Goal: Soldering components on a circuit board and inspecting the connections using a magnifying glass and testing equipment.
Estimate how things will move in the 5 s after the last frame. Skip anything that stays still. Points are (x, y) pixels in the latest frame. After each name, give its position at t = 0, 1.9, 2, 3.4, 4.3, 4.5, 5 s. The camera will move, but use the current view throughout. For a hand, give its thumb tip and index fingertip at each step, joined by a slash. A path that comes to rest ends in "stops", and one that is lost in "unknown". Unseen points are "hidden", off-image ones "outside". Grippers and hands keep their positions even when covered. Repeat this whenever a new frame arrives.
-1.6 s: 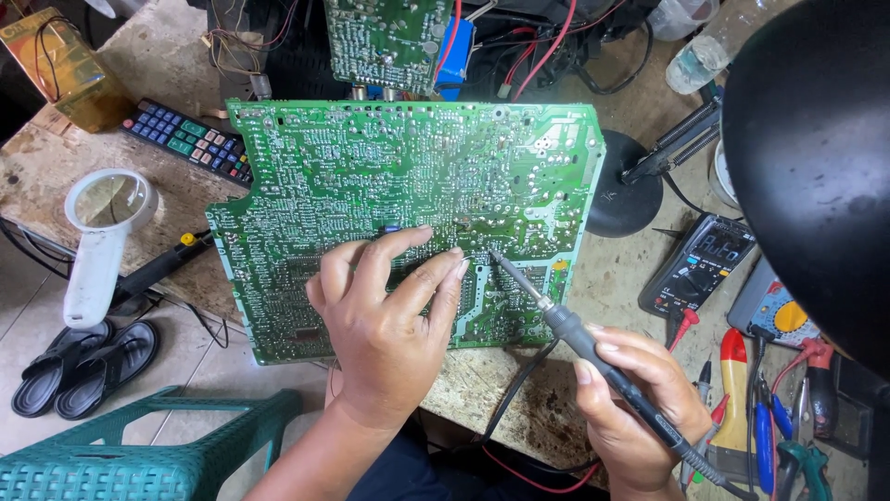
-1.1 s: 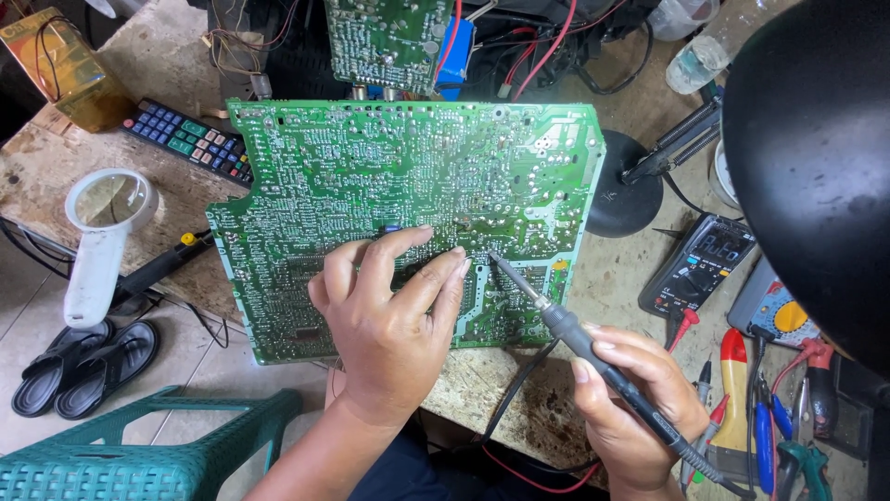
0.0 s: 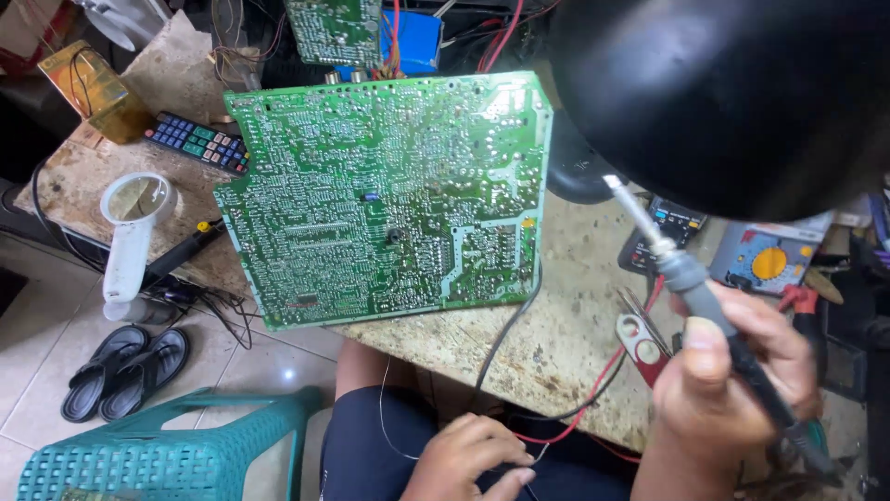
soldering iron: (706, 306) outside stops
white magnifying glass: (132, 231) hidden (47, 219) (457, 278) stops
thin solder wire: (385, 431) (421, 474) stops
right hand: (704, 332)/(730, 311) (675, 371)/(685, 354) (666, 366)/(676, 347) (651, 330)/(649, 318) stops

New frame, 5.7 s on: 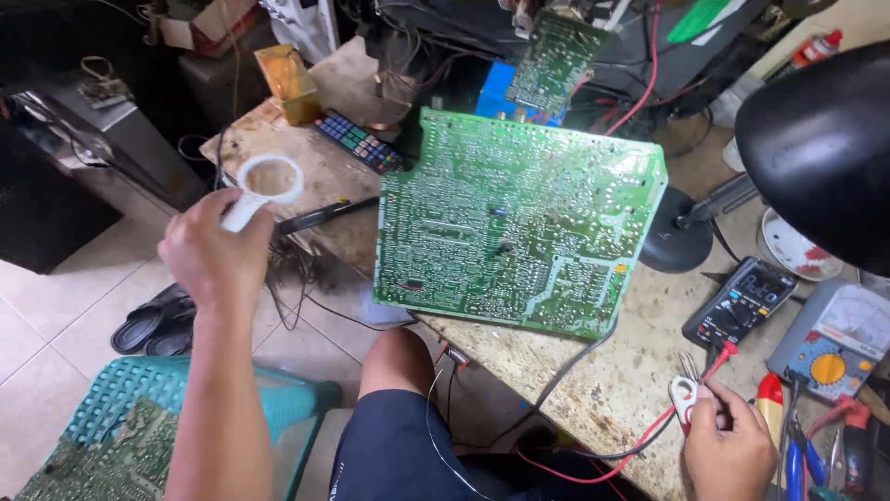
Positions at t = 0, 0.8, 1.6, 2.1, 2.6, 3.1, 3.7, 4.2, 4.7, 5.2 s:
white magnifying glass: (259, 192) (308, 192) stops
thin solder wire: (442, 456) (442, 456) (470, 488) (462, 479) (460, 492) hidden hidden (423, 456) stops
red and white folding loupe: (686, 401) (686, 401) (710, 429) (749, 444) outside stops
gray and black multimeter probe: hidden hidden hidden hidden (758, 479) (805, 486) outside outside (821, 342) (745, 258)
left hand: (266, 206)/(237, 192) (347, 328)/(329, 320) (453, 452)/(454, 437) outside outside (698, 476)/(715, 440) (662, 473)/(682, 447) outside outside outside
right hand: (710, 398)/(711, 383) (733, 389)/(739, 375) (727, 412)/(739, 395) (742, 459)/(755, 432) outside outside outside unknown

